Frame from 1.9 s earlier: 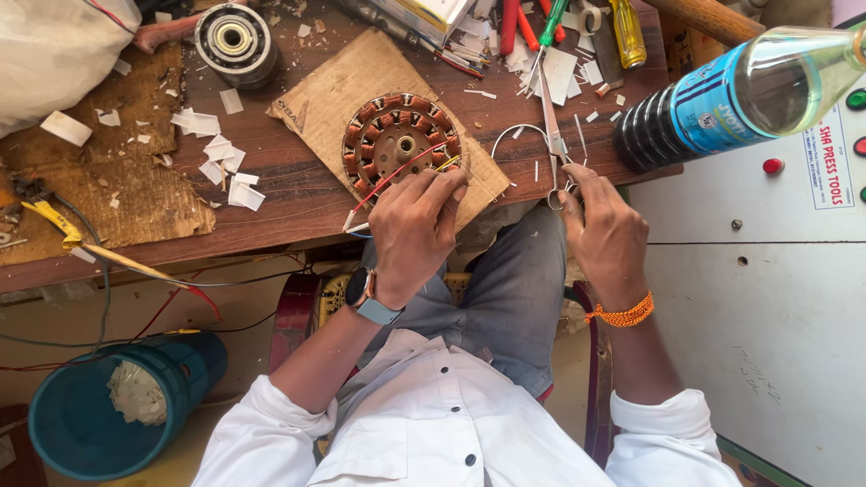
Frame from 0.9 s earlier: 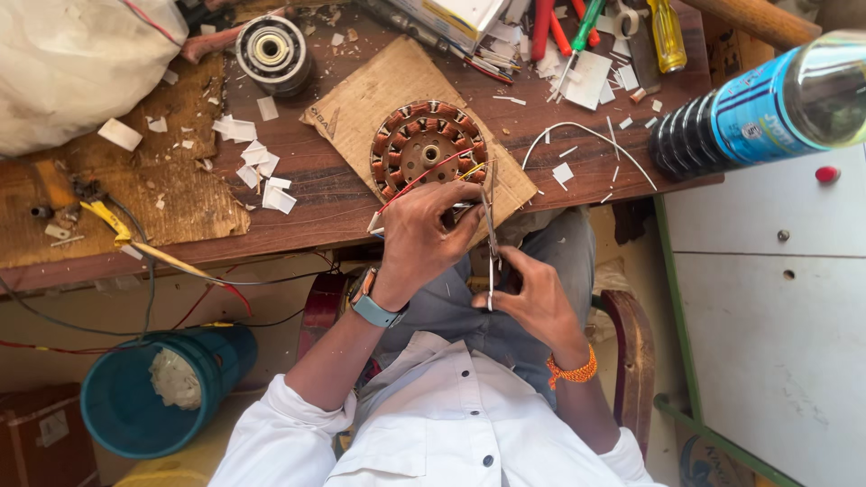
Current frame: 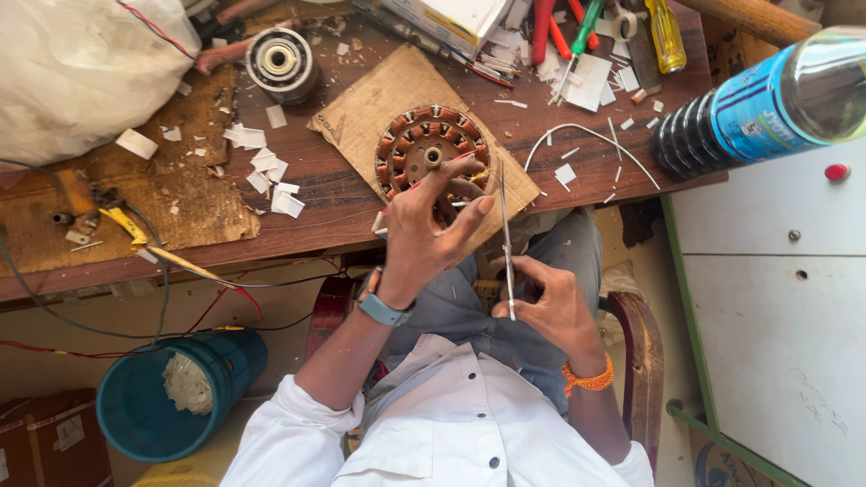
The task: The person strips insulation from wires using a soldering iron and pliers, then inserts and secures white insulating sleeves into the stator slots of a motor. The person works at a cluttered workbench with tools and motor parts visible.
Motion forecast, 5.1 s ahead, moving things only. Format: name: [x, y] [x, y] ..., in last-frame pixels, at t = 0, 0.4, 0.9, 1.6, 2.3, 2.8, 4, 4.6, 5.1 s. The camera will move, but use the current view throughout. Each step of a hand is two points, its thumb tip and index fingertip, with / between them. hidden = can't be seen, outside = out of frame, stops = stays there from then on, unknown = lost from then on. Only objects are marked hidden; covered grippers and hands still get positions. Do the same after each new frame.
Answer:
metal scissors: [506, 243] [506, 241] [502, 237] [538, 240] [495, 217] [494, 208] [560, 127] stops
red, yellow and blue sleeved lead wires: [422, 183] [421, 184] [420, 184] [419, 182] [388, 195] [387, 196] [409, 206] [368, 216] [399, 210]
left hand: [488, 199]/[478, 166] [493, 197]/[491, 182] [494, 206]/[491, 191] [493, 197]/[482, 173] [470, 177]/[468, 162] [469, 176]/[469, 164] [378, 233]/[343, 205] [351, 216]/[350, 204] [380, 219]/[379, 207]
right hand: [489, 314]/[500, 266] [485, 304]/[508, 256] [478, 298]/[500, 256] [508, 284]/[510, 267] [482, 278]/[507, 232] [490, 272]/[514, 236] [566, 135]/[572, 109] [355, 233]/[335, 201] [396, 211]/[390, 203]

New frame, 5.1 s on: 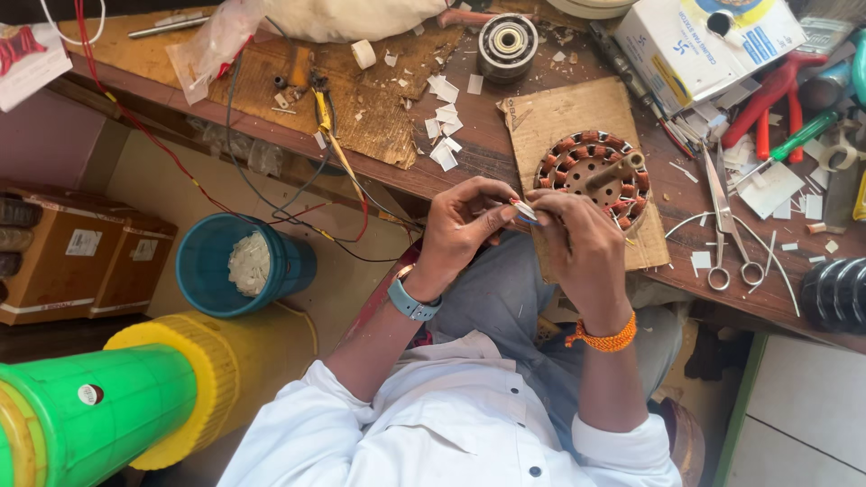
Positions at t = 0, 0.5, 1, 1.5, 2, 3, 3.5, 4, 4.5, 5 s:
red, yellow and blue sleeved lead wires: [526, 212] [524, 220] [530, 222] [506, 229] [514, 247] [516, 255] [504, 240] [511, 232] [507, 226] [521, 236]
left hand: [510, 210]/[513, 199] [504, 217]/[501, 210] [512, 219]/[516, 203] [493, 226]/[495, 229] [505, 257]/[511, 236] [510, 254]/[503, 247] [485, 254]/[491, 256] [503, 212]/[497, 240] [494, 218]/[495, 227] [500, 230]/[495, 236]
right hand: [534, 208]/[536, 199] [525, 234]/[535, 210] [517, 225]/[531, 214] [512, 238]/[513, 227] [518, 257]/[523, 246] [518, 267]/[522, 252] [514, 248]/[514, 238] [516, 235]/[523, 227] [506, 234]/[513, 217] [521, 237]/[522, 229]

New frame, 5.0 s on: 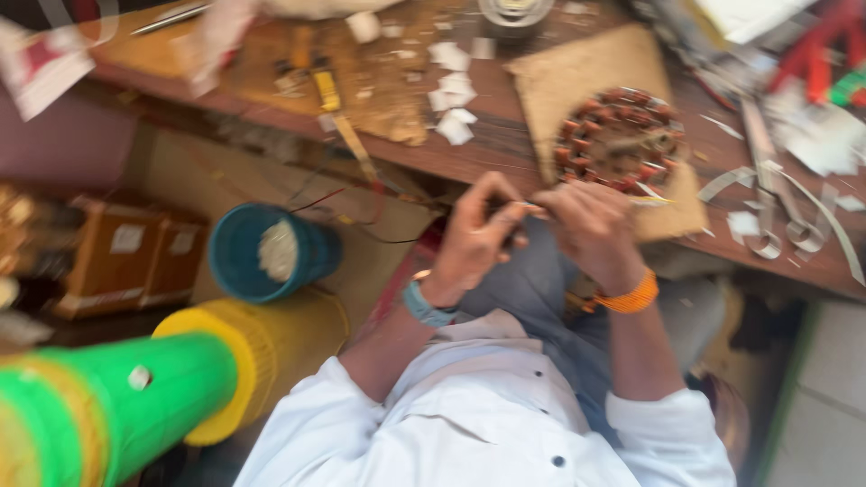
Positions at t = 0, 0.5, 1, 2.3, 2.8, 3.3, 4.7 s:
red, yellow and blue sleeved lead wires: [539, 208] [522, 206] [533, 214] [565, 214] [565, 214] [565, 214] [572, 193]
thin black wire: [390, 241] [390, 241] [390, 241] hidden hidden [536, 278] [516, 226]
left hand: [518, 203]/[513, 210] [531, 205]/[528, 207] [526, 209]/[518, 198] outside/[386, 10] [559, 264]/[549, 247] [519, 261]/[512, 230] [510, 216]/[515, 190]
right hand: [541, 209]/[541, 201] [541, 204]/[544, 196] [544, 207]/[548, 208] [736, 200]/[691, 195] [667, 222]/[618, 179] [558, 269]/[545, 269] [525, 222]/[531, 216]

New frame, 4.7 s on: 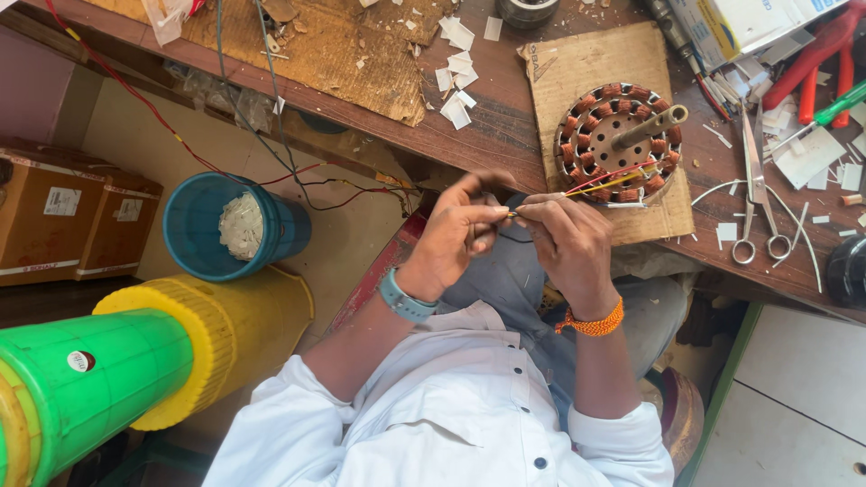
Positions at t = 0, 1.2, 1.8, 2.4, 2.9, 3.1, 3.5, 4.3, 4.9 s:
copper-wound motor stator: [618, 143] [618, 143] [618, 143] [618, 143] [618, 143] [618, 143] [618, 143] [614, 143] [612, 127]
red, yellow and blue sleeved lead wires: [575, 191] [572, 192] [568, 198] [584, 213] [558, 203] [553, 205] [544, 207] [599, 183] [631, 182]
yellow-handled soldering tool with cable: hidden hidden hidden [368, 200] [357, 243] [331, 222] [459, 272] [813, 297] [725, 177]
thin black wire: [509, 219] [520, 221] [504, 217] [513, 236] [515, 227] [500, 221] [367, 232] stops
left hand: [504, 208]/[509, 181] [507, 227]/[511, 215] [352, 217]/[346, 236] [381, 197]/[373, 190] [381, 225]/[392, 230] [324, 207]/[334, 198] [436, 265]/[451, 258] [585, 194]/[583, 173] [623, 164]/[653, 146]
right hand: [520, 215]/[527, 210] [532, 231]/[529, 220] [527, 229]/[533, 221] [600, 240]/[603, 237] [566, 226]/[565, 218] [561, 220]/[560, 217] [470, 315]/[478, 259] [840, 314]/[828, 294] [719, 172]/[718, 159]

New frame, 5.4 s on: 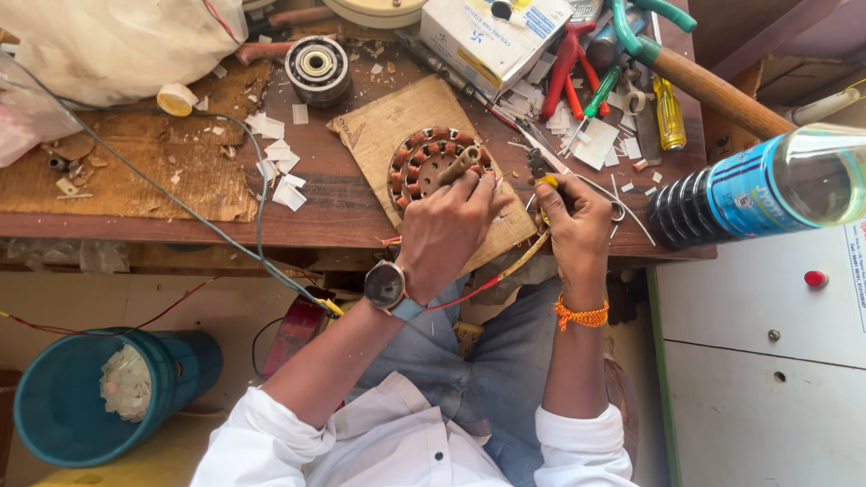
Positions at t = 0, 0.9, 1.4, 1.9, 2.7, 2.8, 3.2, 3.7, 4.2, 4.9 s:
red, yellow and blue sleeved lead wires: [492, 193] [496, 220] [502, 218] [502, 215] [505, 214] stops
yellow-handled soldering tool with cable: [547, 185] [537, 201] [529, 201] [527, 199] stops
left hand: [497, 200]/[488, 177] [473, 214]/[489, 183] [477, 216]/[489, 181] [479, 211]/[488, 179] [480, 207]/[488, 181] stops
right hand: [537, 185]/[534, 182] [532, 198]/[531, 198] [525, 199]/[526, 199] stops

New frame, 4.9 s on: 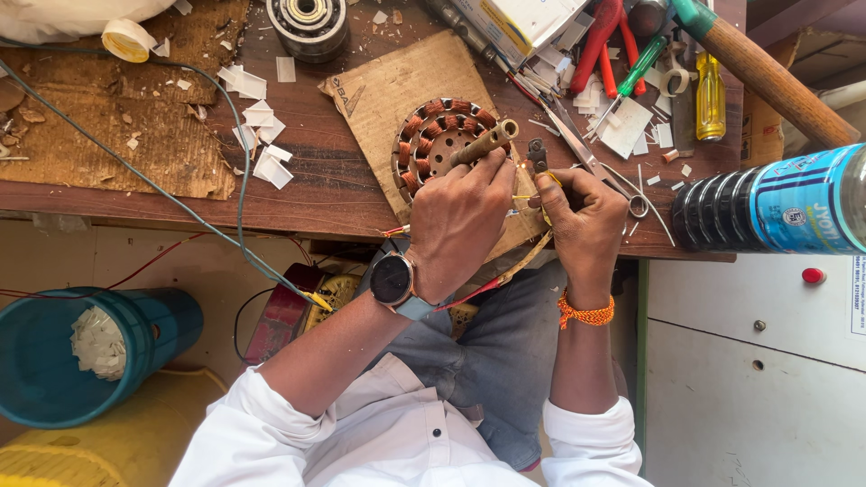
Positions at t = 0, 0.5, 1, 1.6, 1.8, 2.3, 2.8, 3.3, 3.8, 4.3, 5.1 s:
red, yellow and blue sleeved lead wires: [521, 199] [521, 199] [521, 198] [522, 198] [521, 198] [514, 192] [498, 159] [504, 168] stops
yellow-handled soldering tool with cable: [544, 177] [544, 177] [543, 178] [543, 178] [543, 178] [569, 173] [573, 170] [573, 178] [546, 192] stops
right hand: [539, 177]/[541, 175] [538, 178]/[540, 176] [538, 178]/[540, 177] [540, 178]/[542, 178] [540, 179]/[543, 177] [562, 171]/[557, 175] [568, 166]/[563, 164] [565, 175]/[560, 173] [542, 187]/[535, 193] stops

